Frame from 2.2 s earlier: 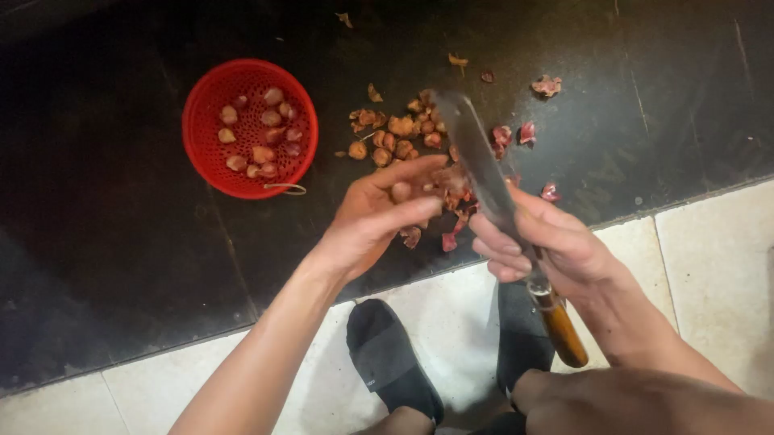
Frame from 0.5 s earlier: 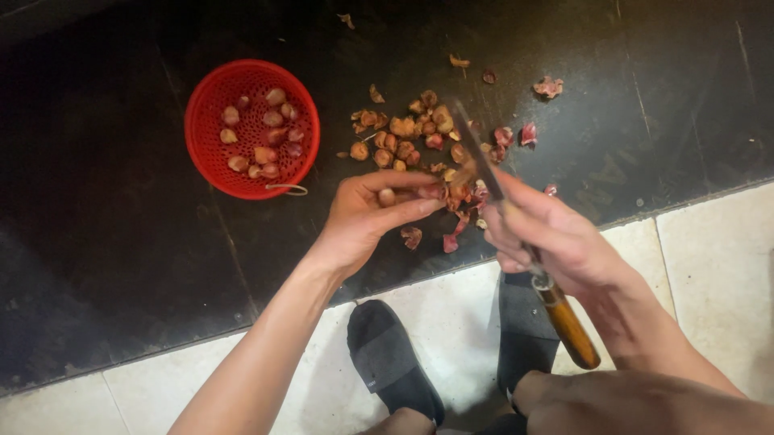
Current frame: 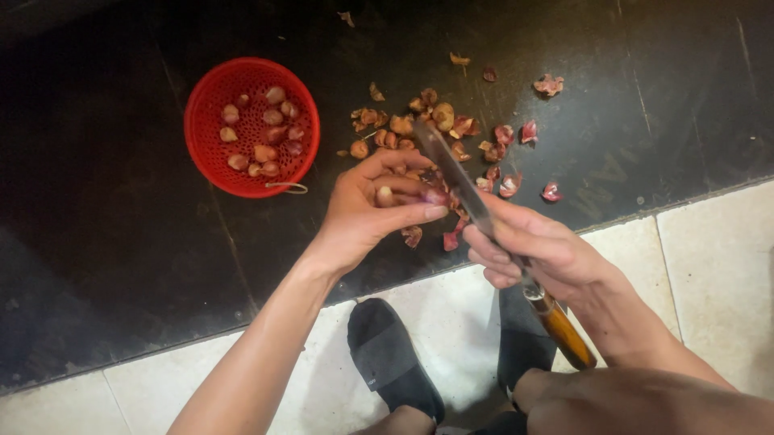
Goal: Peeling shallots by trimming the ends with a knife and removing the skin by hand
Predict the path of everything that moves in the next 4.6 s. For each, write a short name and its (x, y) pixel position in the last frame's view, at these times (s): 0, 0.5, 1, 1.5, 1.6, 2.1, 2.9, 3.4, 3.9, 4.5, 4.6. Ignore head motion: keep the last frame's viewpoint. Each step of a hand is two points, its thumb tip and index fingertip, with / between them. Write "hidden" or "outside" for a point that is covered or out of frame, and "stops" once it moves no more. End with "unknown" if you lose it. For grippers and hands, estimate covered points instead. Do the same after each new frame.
knife with wooden handle: (496, 236) (498, 235) (554, 224) (535, 301) (522, 311) (452, 357) (525, 329) (451, 271) (517, 244) (500, 244) (492, 247)
small shallot: (434, 197) (422, 193) (247, 143) hidden hidden hidden hidden hidden hidden hidden hidden
small pink shallot: hidden hidden hidden (506, 29) (506, 29) (360, 64) (395, 242) (367, 233) (214, 174) hidden hidden
left hand: (445, 217)/(432, 163) (425, 204)/(423, 171) (258, 138)/(263, 125) (339, 212)/(346, 192) (363, 204)/(367, 182) (375, 82)/(384, 70) (400, 246)/(414, 220) (390, 220)/(395, 203) (257, 158)/(242, 147) (383, 198)/(381, 172) (388, 197)/(396, 169)
right hand: (494, 230)/(442, 197) (507, 229)/(452, 201) (538, 188)/(530, 165) (507, 245)/(532, 211) (496, 262)/(518, 228) (448, 347)/(464, 305) (504, 312)/(498, 234) (426, 283)/(423, 191) (492, 219)/(503, 148) (472, 236)/(479, 155) (466, 234)/(462, 163)

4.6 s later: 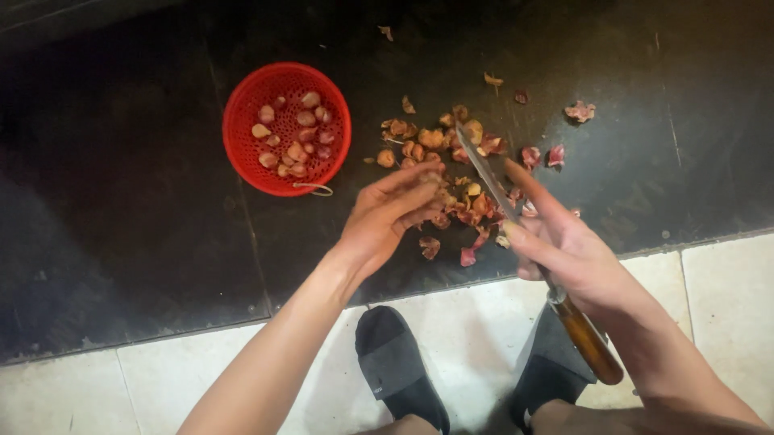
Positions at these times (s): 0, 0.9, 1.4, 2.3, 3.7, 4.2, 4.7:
knife with wooden handle: (532, 248) (518, 253) (516, 252) (527, 255) (532, 241) (560, 239) (539, 240)
large purple shallot: (433, 186) (473, 183) (474, 186) (484, 187) (490, 188) (495, 194) (461, 163)
left hand: (430, 190)/(438, 165) (457, 210)/(471, 171) (461, 211)/(460, 197) (470, 205)/(471, 185) (490, 211)/(482, 184) (501, 224)/(496, 166) (467, 173)/(469, 161)
right hand: (509, 232)/(506, 164) (500, 260)/(492, 172) (499, 267)/(493, 185) (512, 263)/(499, 170) (522, 262)/(510, 180) (575, 239)/(514, 194) (526, 246)/(511, 174)

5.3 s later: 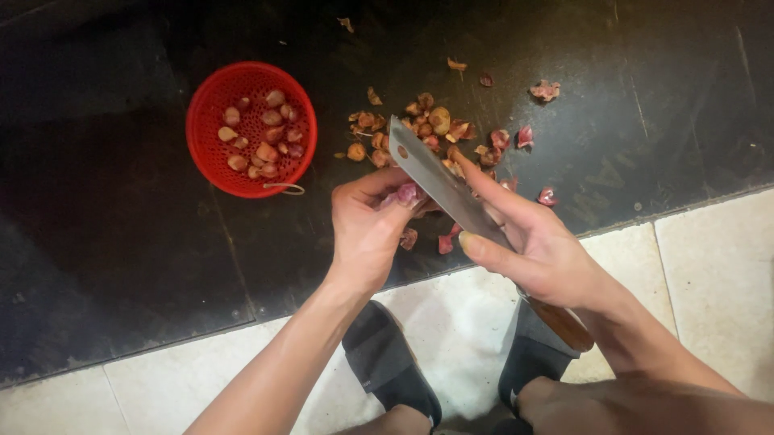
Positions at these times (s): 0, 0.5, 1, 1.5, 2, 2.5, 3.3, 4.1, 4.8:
knife with wooden handle: (484, 230) (488, 233) (493, 227) (500, 235) (511, 233) (511, 241) (507, 242) (486, 237) (496, 235)
large purple shallot: (410, 193) (412, 192) (424, 209) (397, 188) (395, 192) (274, 149) hidden hidden hidden
round pink shallot: hidden hidden hidden hidden hidden hidden (386, 162) (435, 181) (439, 187)
left hand: (424, 188)/(431, 179) (427, 187)/(432, 175) (442, 198)/(440, 181) (451, 187)/(439, 174) (398, 182)/(413, 154) (291, 145)/(298, 131) (397, 171)/(386, 145) (445, 205)/(437, 163) (439, 209)/(438, 170)
right hand: (469, 244)/(463, 163) (474, 242)/(464, 166) (486, 241)/(469, 168) (490, 233)/(452, 172) (493, 207)/(462, 156) (486, 202)/(471, 147) (481, 201)/(482, 188) (492, 237)/(439, 171) (508, 237)/(454, 212)

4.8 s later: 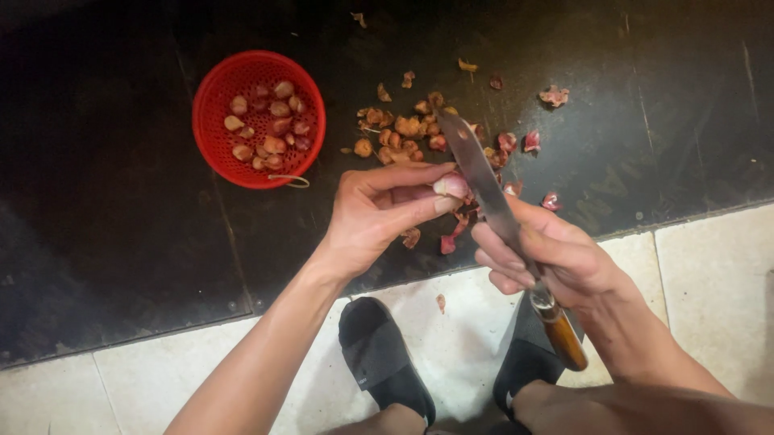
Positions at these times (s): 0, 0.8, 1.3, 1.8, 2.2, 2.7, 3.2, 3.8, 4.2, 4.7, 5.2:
knife with wooden handle: (507, 236) (522, 230) (511, 235) (523, 232) (512, 245) (508, 246) (514, 232) (535, 231) (524, 237) (491, 238) (488, 235)
round pink shallot: (451, 186) (442, 177) (448, 189) (447, 185) (448, 183) (447, 187) (457, 194) (274, 136) hidden hidden hidden
reddish shallot: hidden hidden hidden hidden hidden hidden hidden (400, 166) (398, 170) (435, 174) (448, 169)
left hand: (450, 207)/(450, 169) (441, 200)/(444, 157) (449, 215)/(446, 170) (447, 206)/(441, 169) (444, 197)/(440, 166) (450, 203)/(447, 166) (446, 209)/(460, 169) (288, 137)/(282, 126) (417, 175)/(394, 181) (429, 184)/(439, 163) (440, 182)/(444, 165)
right hand: (520, 239)/(464, 212) (526, 231)/(475, 164) (519, 231)/(460, 197) (521, 222)/(469, 164) (496, 235)/(470, 158) (499, 246)/(458, 166) (518, 226)/(457, 195) (517, 190)/(491, 170) (502, 197)/(490, 146) (472, 228)/(462, 157) (472, 240)/(458, 159)

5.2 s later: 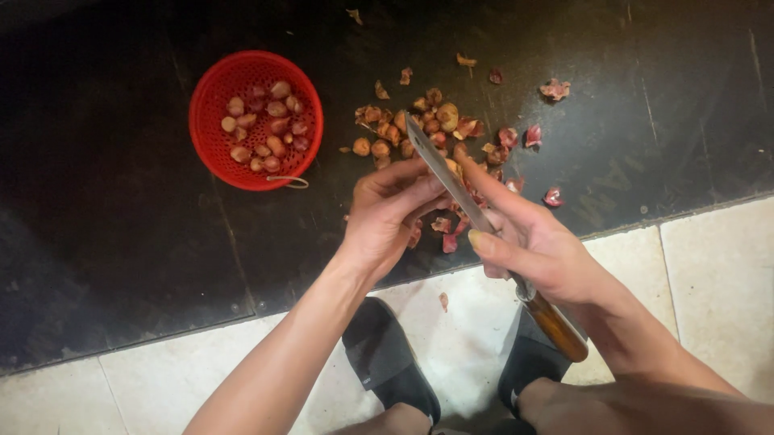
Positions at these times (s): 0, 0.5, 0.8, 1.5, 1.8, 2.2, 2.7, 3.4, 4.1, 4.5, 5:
knife with wooden handle: (490, 236) (493, 230) (513, 224) (522, 226) (534, 218) (529, 230) (546, 218) (576, 200) (521, 232) (506, 234) (504, 237)
reddish shallot: (447, 170) (454, 176) (463, 177) (455, 173) (441, 175) (420, 179) (272, 136) hidden hidden hidden hidden
brown-skinned shallot: hidden hidden hidden hidden hidden hidden hidden (442, 191) (449, 173) (452, 178) (445, 172)
left hand: (440, 182)/(444, 165) (441, 186)/(446, 177) (449, 182)/(466, 153) (451, 182)/(452, 152) (428, 184)/(448, 151) (419, 187)/(424, 154) (282, 124)/(287, 117) (447, 201)/(451, 198) (435, 176)/(447, 153) (442, 181)/(453, 166) (442, 176)/(439, 152)
right hand: (474, 241)/(458, 159) (483, 246)/(473, 172) (526, 229)/(462, 172) (522, 220)/(477, 155) (535, 208)/(486, 149) (510, 207)/(492, 140) (535, 189)/(516, 127) (572, 169)/(551, 112) (499, 203)/(482, 145) (486, 211)/(461, 160) (490, 211)/(464, 174)

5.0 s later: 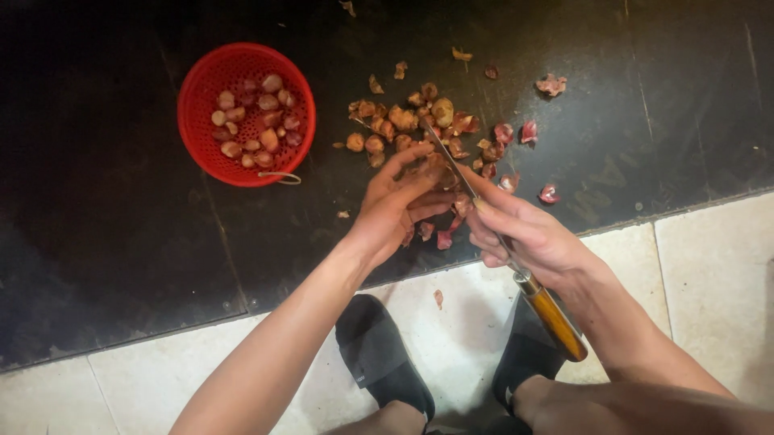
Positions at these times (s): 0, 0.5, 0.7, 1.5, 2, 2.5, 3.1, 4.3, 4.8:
knife with wooden handle: (498, 236) (504, 233) (499, 230) (502, 233) (486, 228) (485, 226) (485, 229) (505, 227) (507, 225)
left hand: (436, 173)/(433, 149) (438, 166)/(439, 152) (440, 167)/(443, 153) (425, 169)/(437, 147) (438, 180)/(437, 145) (443, 185)/(445, 164) (432, 192)/(437, 176) (456, 184)/(451, 158) (443, 174)/(441, 142)
right hand: (484, 209)/(459, 171) (493, 205)/(461, 164) (491, 205)/(457, 160) (489, 224)/(459, 152) (470, 226)/(463, 150) (471, 232)/(465, 159) (473, 243)/(462, 170) (509, 229)/(456, 164) (507, 225)/(456, 153)

